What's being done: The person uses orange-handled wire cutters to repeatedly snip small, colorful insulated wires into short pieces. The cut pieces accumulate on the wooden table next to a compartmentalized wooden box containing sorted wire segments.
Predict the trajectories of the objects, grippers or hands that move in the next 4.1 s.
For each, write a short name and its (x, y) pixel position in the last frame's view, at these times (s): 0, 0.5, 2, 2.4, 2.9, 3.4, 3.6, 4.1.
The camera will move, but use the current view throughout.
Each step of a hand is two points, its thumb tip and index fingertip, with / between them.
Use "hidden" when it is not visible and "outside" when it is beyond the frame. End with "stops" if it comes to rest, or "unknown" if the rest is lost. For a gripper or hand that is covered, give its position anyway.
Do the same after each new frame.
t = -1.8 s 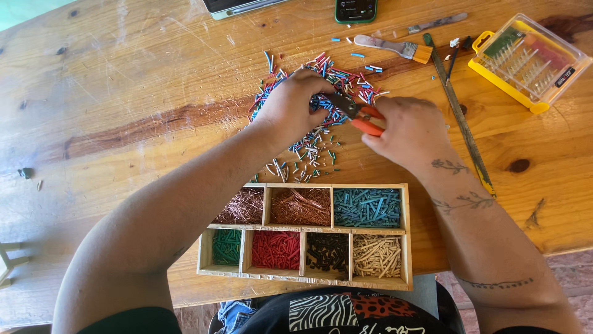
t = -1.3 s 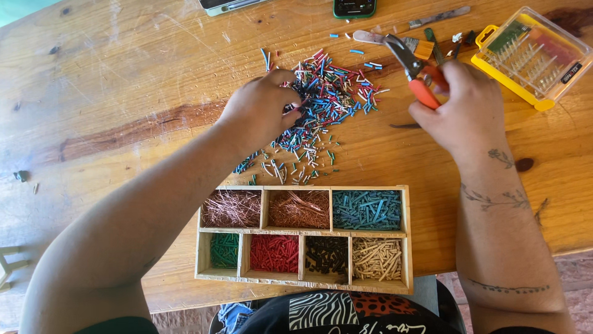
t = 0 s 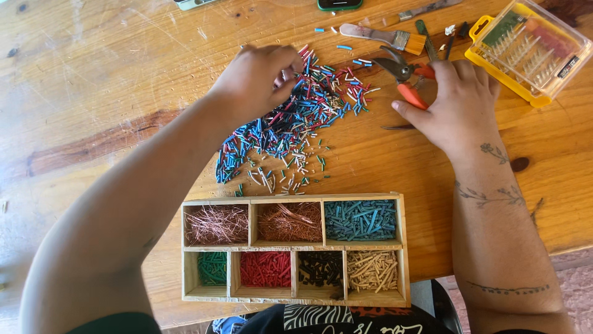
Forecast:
black insulated wire piece: hidden hidden hidden hidden hidden (308, 77) (302, 72) (295, 72)
left hand: (291, 81)/(298, 71) (240, 124)/(243, 112) (230, 138)/(234, 131) (229, 137)/(235, 131) (220, 129)/(225, 122) (226, 133)/(231, 127) (217, 128)/(224, 121) (295, 81)/(305, 67)
right hand: (395, 107)/(428, 74) (399, 102)/(437, 54) (331, 66)/(330, 69) (332, 76)/(327, 75) (330, 73)/(325, 71) (322, 74)/(321, 77) (320, 71)/(315, 70) (306, 79)/(305, 73)

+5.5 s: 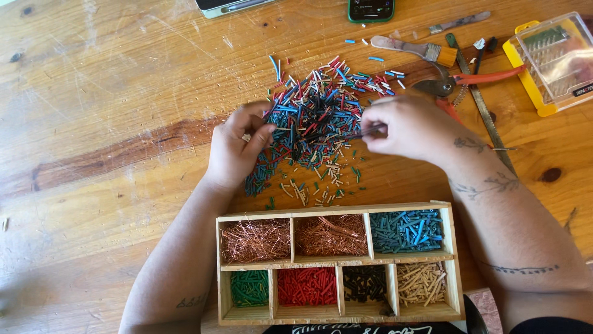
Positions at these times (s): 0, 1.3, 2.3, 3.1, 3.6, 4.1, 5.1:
orange-handled wire cutters: (447, 86) (447, 86) (334, 131) (323, 133) (327, 129) (321, 128) (312, 134)
black insulated wire piece: (354, 137) (350, 152) stops
black insulated wire piece: (271, 110) hidden (288, 144) (278, 145) (285, 145) (282, 143) hidden
left hand: (268, 126)/(269, 107) (267, 119)/(270, 110) (281, 136)/(282, 104) (284, 136)/(289, 105) (281, 131)/(280, 98) (281, 135)/(288, 107) (282, 131)/(282, 97)
right hand: (369, 142)/(371, 136) (440, 131)/(456, 64) (356, 154)/(346, 128) (344, 151)/(343, 133) (351, 147)/(342, 120) (346, 146)/(342, 122) (332, 155)/(332, 133)

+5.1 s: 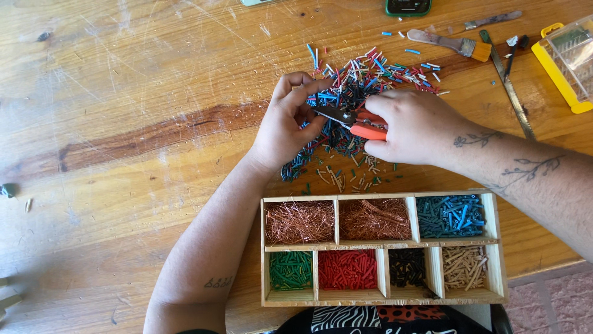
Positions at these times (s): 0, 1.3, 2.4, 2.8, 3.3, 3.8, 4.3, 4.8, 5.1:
orange-handled wire cutters: (355, 120) (468, 79) (395, 126) (385, 130) (382, 124) (388, 124) (377, 128) (440, 112) (491, 90)
black insulated wire piece: (392, 139) (392, 139) (357, 103) (344, 107) (340, 106) hidden hidden hidden hidden
left hand: (322, 117)/(328, 82) (367, 111)/(376, 116) (344, 114)/(362, 92) (350, 124)/(365, 97) (346, 124)/(362, 94) (345, 129)/(359, 95) (346, 133)/(357, 98) (333, 143)/(357, 122) (331, 142)/(349, 128)
right hand: (373, 141)/(373, 120) (467, 109)/(476, 93) (408, 154)/(396, 132) (399, 153)/(386, 137) (398, 145)/(410, 131) (408, 147)/(418, 129) (397, 150)/(409, 130) (453, 141)/(452, 96) (472, 122)/(509, 78)

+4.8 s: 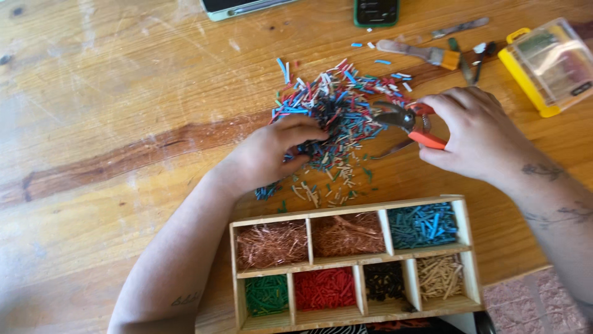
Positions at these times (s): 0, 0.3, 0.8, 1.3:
orange-handled wire cutters: (410, 122) (459, 98) (465, 101) (465, 101)
metal tweezers: (394, 148) (394, 148) (389, 147) (458, 129)
left hand: (305, 158)/(327, 137) (303, 158)/(319, 143) (286, 186)/(285, 153) (336, 259)/(335, 224)
right hand: (425, 149)/(421, 105) (443, 129)/(476, 85) (408, 143)/(409, 138) (467, 153)/(474, 134)

